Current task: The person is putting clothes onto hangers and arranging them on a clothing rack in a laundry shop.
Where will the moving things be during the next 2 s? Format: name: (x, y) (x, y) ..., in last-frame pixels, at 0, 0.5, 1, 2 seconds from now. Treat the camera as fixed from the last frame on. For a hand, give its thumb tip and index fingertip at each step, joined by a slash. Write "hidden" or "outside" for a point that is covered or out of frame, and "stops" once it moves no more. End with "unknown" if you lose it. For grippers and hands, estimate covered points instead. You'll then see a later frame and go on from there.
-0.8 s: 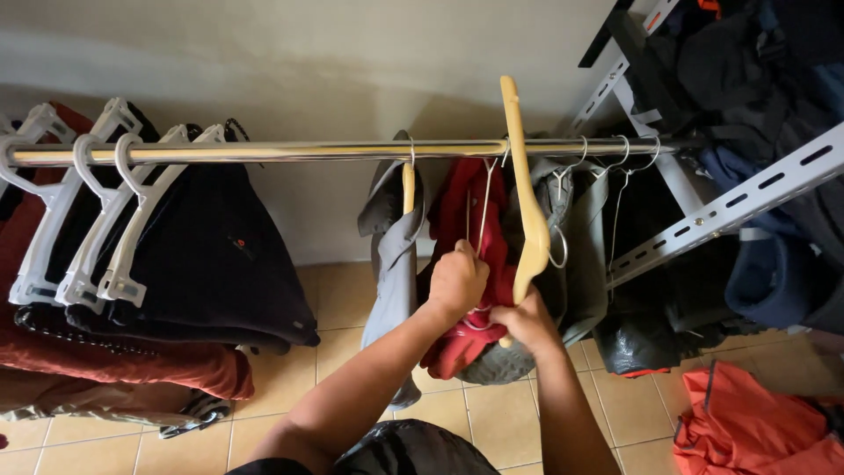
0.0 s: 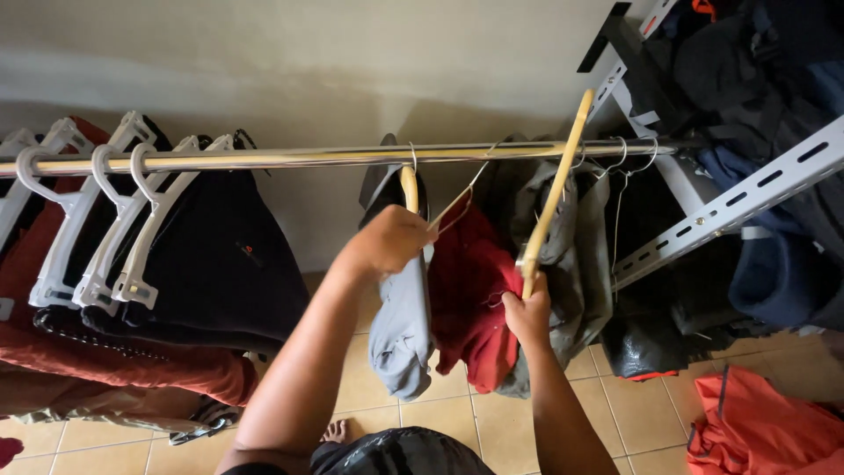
wooden hanger: (538, 240) (572, 308) (708, 299) (536, 312)
red jacket: (472, 293) (491, 351) (553, 381) (354, 394)
thin white wire hanger: (456, 203) (474, 214) (482, 222) (482, 222)
left hand: (421, 233)/(431, 242) (465, 262)/(460, 255) (528, 427)/(524, 351) (247, 370)/(242, 362)
right hand: (509, 295)/(521, 273) (539, 359)/(548, 340) (622, 396)/(619, 368) (491, 414)/(501, 393)

